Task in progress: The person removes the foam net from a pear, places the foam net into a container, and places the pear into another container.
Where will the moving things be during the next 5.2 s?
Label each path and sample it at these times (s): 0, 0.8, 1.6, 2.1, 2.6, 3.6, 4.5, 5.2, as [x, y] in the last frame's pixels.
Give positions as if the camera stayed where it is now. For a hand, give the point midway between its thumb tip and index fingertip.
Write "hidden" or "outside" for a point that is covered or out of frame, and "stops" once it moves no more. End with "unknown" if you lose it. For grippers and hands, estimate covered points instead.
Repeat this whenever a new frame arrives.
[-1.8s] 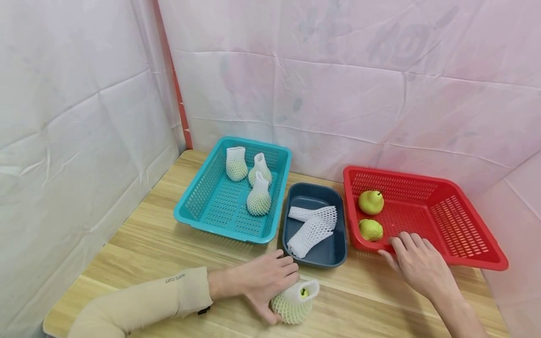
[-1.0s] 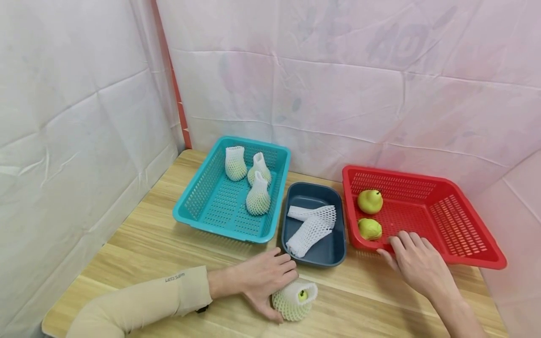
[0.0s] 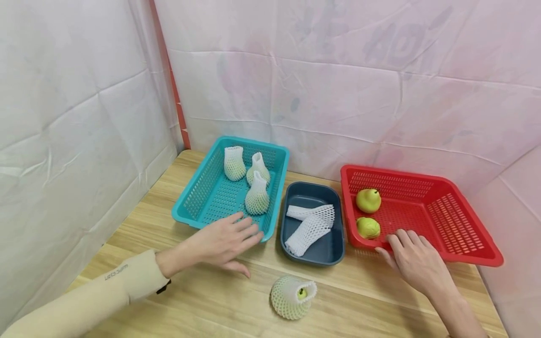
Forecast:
left hand: [264, 258] [238, 233] [233, 233] stops
right hand: [399, 251] [399, 252] [374, 257] [343, 273] [318, 286] [296, 306] [296, 308] [299, 302]

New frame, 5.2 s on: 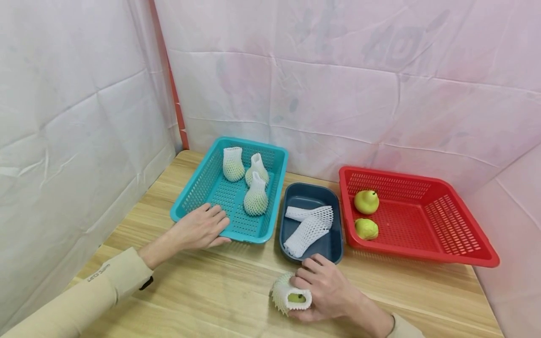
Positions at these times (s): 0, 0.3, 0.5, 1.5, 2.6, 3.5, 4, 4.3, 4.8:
white foam net: [290, 295] [292, 294] [292, 295] [306, 281] [317, 237] [300, 228] [302, 230] [312, 234] [312, 234]
right hand: [298, 303] [300, 301] [303, 301] [323, 269] [338, 227] [321, 219] [319, 229] [318, 233] [322, 244]

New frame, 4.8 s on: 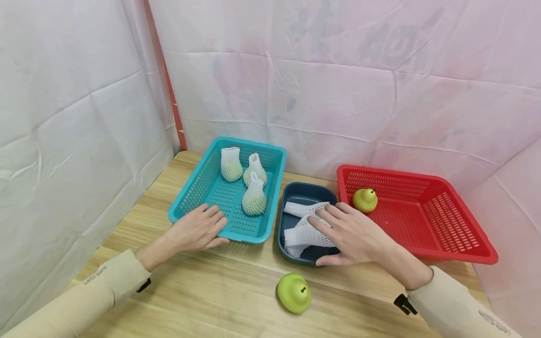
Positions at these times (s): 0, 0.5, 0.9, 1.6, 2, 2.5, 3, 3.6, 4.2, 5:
green pear: [294, 293] [294, 293] [294, 293] [294, 293] [294, 293] [290, 295] [289, 295] [294, 288] [311, 268] [347, 235]
right hand: [320, 243] [324, 261] [320, 280] [310, 299] [302, 304] [297, 307] [297, 305] [301, 296] [319, 274] [355, 236]

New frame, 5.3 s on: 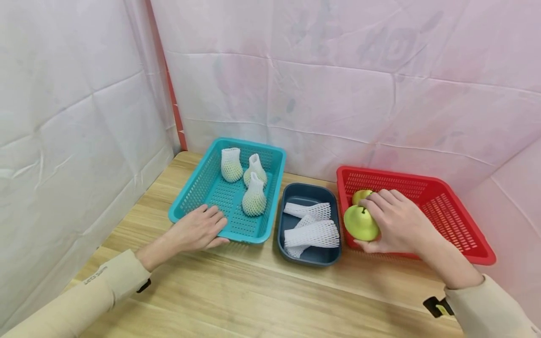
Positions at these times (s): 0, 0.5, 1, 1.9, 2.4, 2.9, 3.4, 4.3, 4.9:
green pear: [361, 223] [375, 208] [369, 202] [356, 204] [355, 208] [359, 213] stops
right hand: [372, 224] [384, 210] [380, 207] [366, 210] [364, 210] [368, 201] [380, 203] [389, 240] [397, 249]

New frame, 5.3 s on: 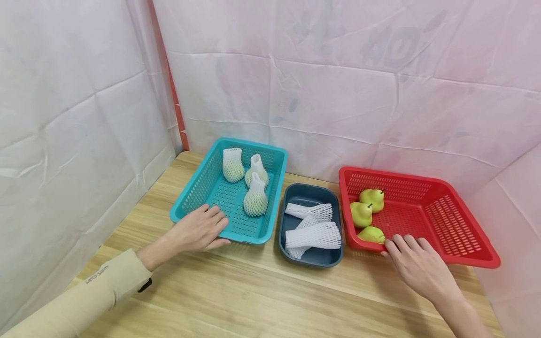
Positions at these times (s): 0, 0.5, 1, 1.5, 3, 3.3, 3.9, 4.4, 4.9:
left hand: [230, 238] [239, 226] [257, 210] [261, 196] [266, 203] [268, 204] [266, 204] [261, 203] [260, 195]

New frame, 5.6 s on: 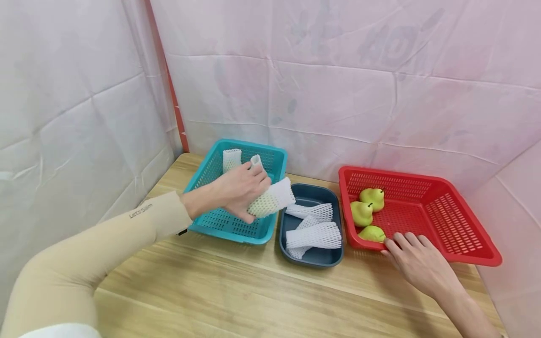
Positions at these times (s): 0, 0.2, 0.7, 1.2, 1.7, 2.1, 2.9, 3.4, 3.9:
pear wrapped in foam net: [270, 200] [272, 208] [279, 225] [286, 248] [294, 279] [294, 294] [295, 300] stops
left hand: [268, 204] [268, 213] [277, 231] [286, 255] [297, 285] [297, 301] [299, 308] [296, 307] [293, 295]

